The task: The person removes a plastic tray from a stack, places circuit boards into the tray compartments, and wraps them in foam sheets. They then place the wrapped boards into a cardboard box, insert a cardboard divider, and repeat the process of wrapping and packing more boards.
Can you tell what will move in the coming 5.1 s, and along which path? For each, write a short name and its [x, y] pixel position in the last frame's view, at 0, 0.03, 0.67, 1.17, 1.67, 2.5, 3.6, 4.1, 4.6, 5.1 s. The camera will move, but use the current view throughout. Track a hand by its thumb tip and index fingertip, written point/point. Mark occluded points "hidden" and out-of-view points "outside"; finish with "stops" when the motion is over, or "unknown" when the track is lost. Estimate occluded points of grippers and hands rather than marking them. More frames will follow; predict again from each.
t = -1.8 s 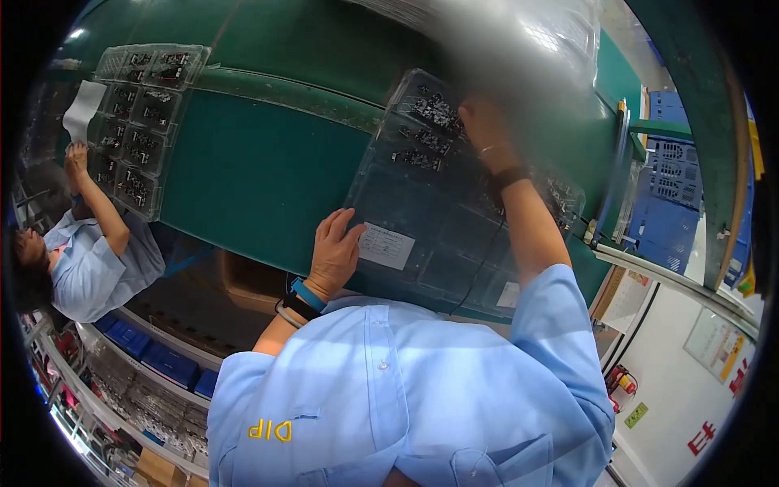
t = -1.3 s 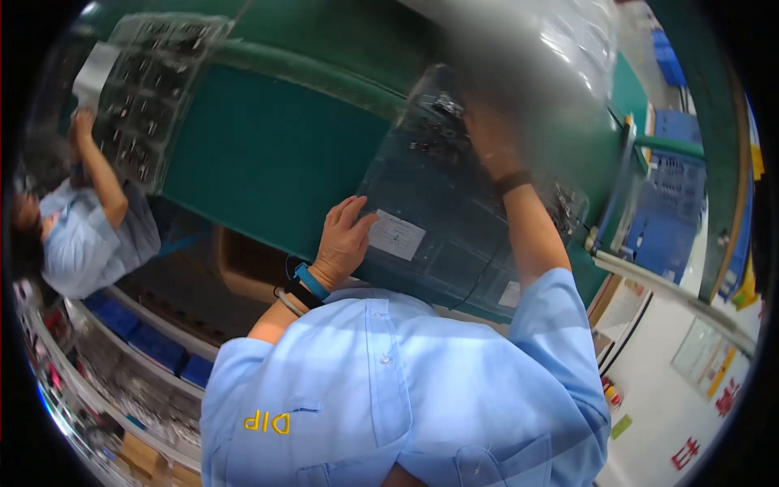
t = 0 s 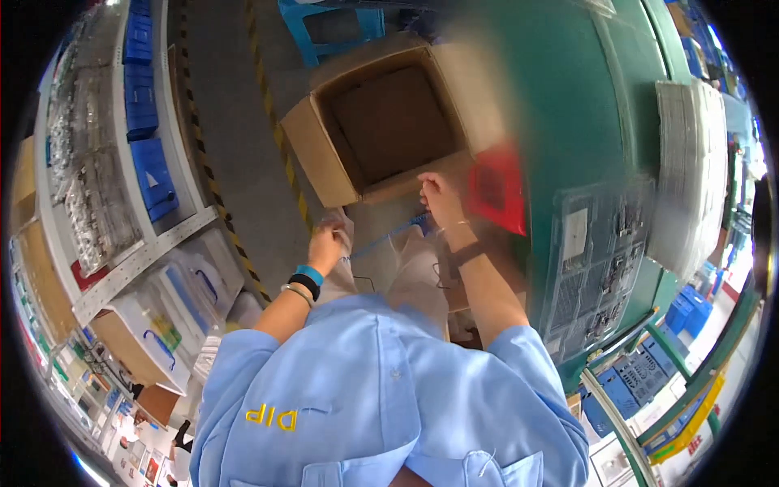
brown cardboard divider sheet: [387, 122] [387, 122] [387, 122] [392, 122] [365, 123] [179, 344] [462, 432] [381, 439] [270, 458] [129, 379]
left hand: [340, 231]/[345, 223] [333, 232]/[338, 224] [330, 250]/[325, 235] [330, 248]/[325, 235] [343, 246]/[348, 237] [220, 321]/[222, 309] [405, 274]/[432, 260] [439, 318]/[434, 318] [399, 380]/[390, 370] [383, 357]/[380, 353]
right hand: [423, 183]/[418, 180] [423, 178]/[418, 176] [432, 125]/[438, 120] [444, 121]/[454, 119] [449, 165]/[454, 160] [400, 352]/[419, 359] [418, 477]/[431, 464] [341, 440]/[347, 427] [221, 395]/[229, 392] [110, 340]/[110, 338]

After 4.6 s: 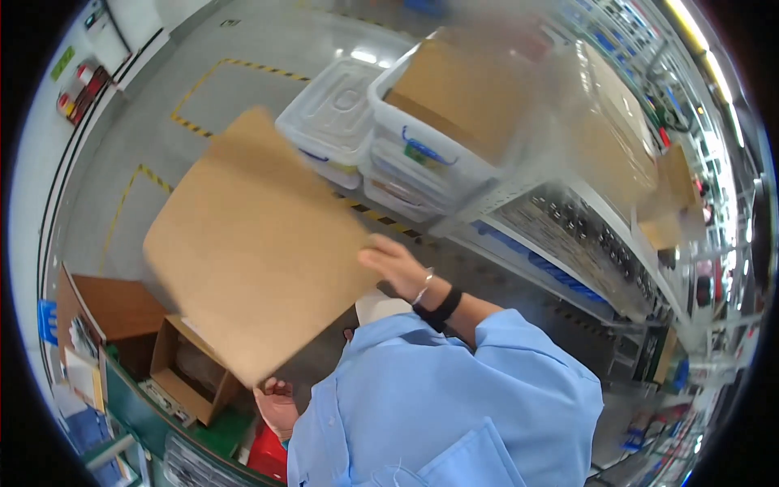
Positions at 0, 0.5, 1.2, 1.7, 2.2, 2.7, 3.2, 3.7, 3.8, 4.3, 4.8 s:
brown cardboard divider sheet: [256, 243] [479, 83] [468, 95] [462, 80] [441, 79] hidden hidden hidden hidden hidden hidden
left hand: [253, 394]/[256, 376] [269, 375]/[267, 363] [296, 366]/[292, 359] [328, 363]/[323, 358] [417, 379]/[409, 375] [404, 430]/[396, 426] outside [388, 422]/[385, 421] [393, 412]/[390, 409] [384, 395]/[392, 399] [390, 401]/[401, 402]
right hand: [365, 253]/[355, 248] [519, 131]/[517, 128] [496, 154]/[500, 144] [467, 121]/[466, 115] [369, 118]/[359, 115] [317, 373]/[317, 378] [400, 473]/[405, 471] [353, 397]/[351, 393] [361, 400]/[360, 397] [331, 379]/[329, 387] [340, 382]/[331, 375]

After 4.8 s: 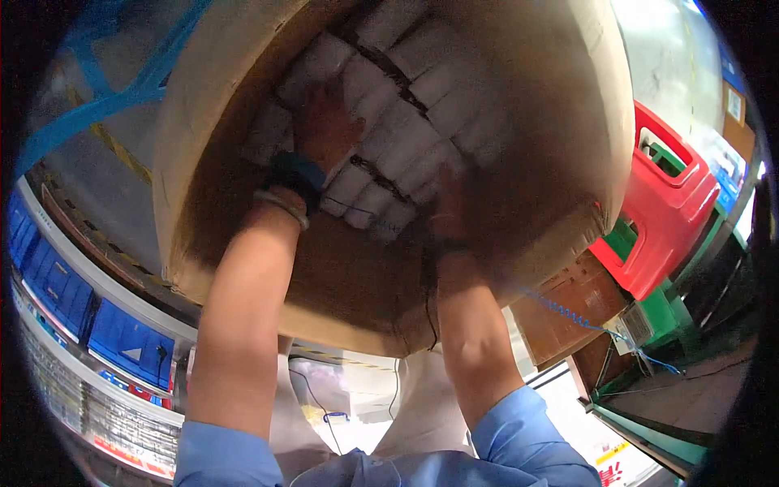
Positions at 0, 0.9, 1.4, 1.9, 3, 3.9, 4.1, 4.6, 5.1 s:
bunch of foam-wrapped circuit boards: [396, 131] [408, 143] [433, 219] hidden hidden hidden hidden hidden hidden
bunch of foam-wrapped circuit boards: [444, 75] [444, 75] [444, 75] [444, 75] [444, 75] [436, 88] [446, 88] [454, 91] [438, 143]
left hand: [362, 119]/[335, 86] [417, 126]/[406, 102] [427, 223]/[422, 187] unknown
right hand: [438, 178]/[441, 187] [441, 153]/[433, 155] [493, 224]/[467, 197] unknown

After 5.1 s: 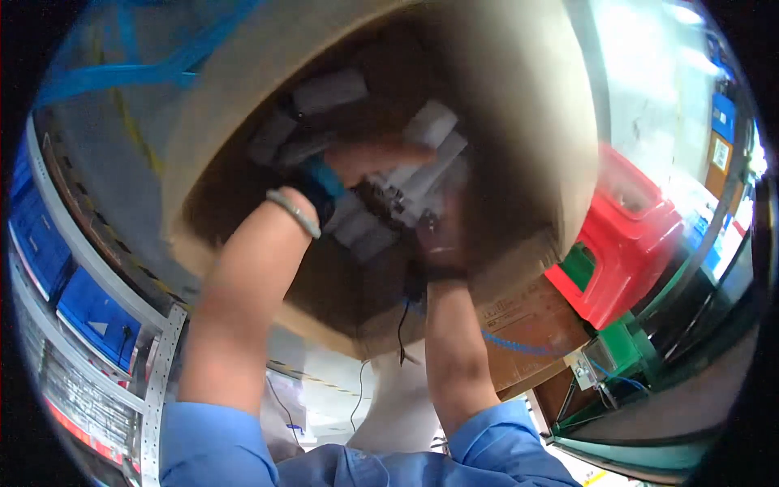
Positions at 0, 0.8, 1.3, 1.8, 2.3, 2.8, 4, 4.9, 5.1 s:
bunch of foam-wrapped circuit boards: [359, 229] [359, 229] [359, 229] [359, 229] [359, 229] [359, 229] [343, 201] [346, 197] [380, 170]

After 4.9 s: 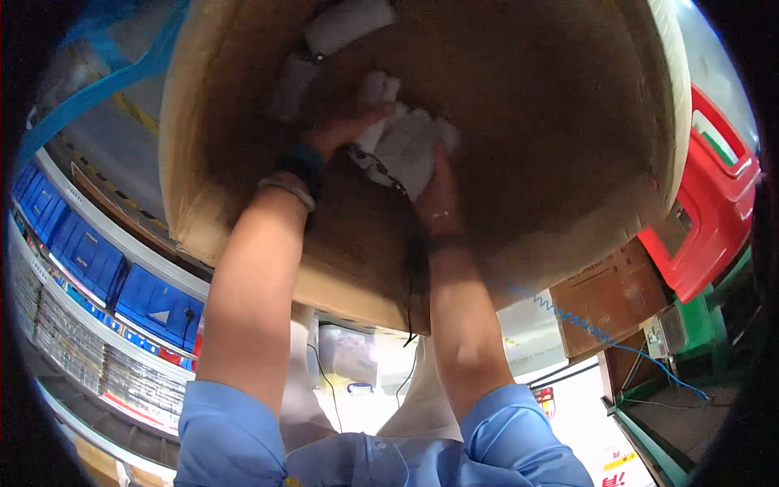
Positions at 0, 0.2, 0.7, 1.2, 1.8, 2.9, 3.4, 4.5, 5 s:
bunch of foam-wrapped circuit boards: [402, 140] [437, 102] [407, 50] [498, 216] hidden hidden hidden hidden hidden
single foam-wrapped circuit board pack: [292, 88] [292, 88] [292, 88] [292, 88] [292, 88] [292, 88] [292, 88] [342, 183] hidden
left hand: [395, 110]/[371, 64] [444, 70]/[421, 17] [392, 77]/[403, 19] [482, 190]/[460, 102] unknown
right hand: [441, 142]/[420, 135] [470, 120]/[446, 99] [432, 53]/[409, 44] [550, 244]/[496, 180] unknown

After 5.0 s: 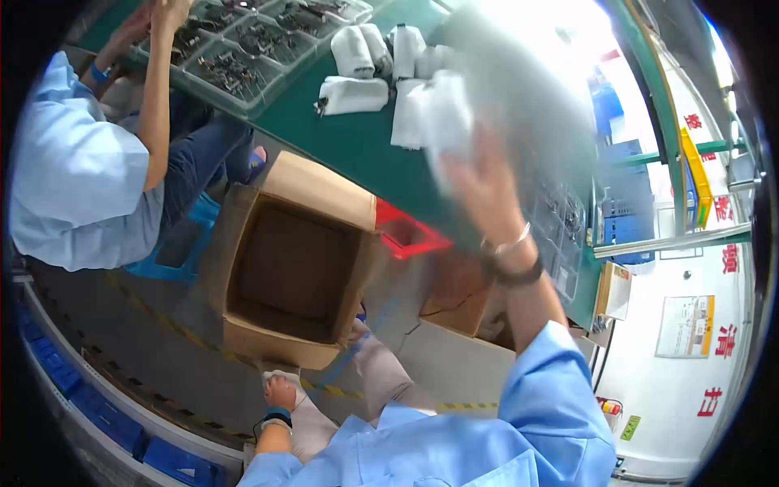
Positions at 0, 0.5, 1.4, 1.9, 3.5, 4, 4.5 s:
brown cardboard divider sheet: [295, 265] [295, 265] [291, 269] [295, 291] [503, 419] outside outside
single foam-wrapped circuit board pack: [448, 128] [359, 131] hidden hidden hidden hidden hidden
left hand: [287, 386]/[283, 381] [297, 398]/[293, 392] [283, 393]/[280, 387] [284, 392]/[280, 386] [275, 345]/[278, 337] [361, 374]/[362, 371] [365, 381]/[364, 377]
right hand: [431, 162]/[453, 119] [376, 114]/[373, 96] [265, 252]/[263, 241] [292, 265]/[292, 262] outside/[458, 481] outside unknown

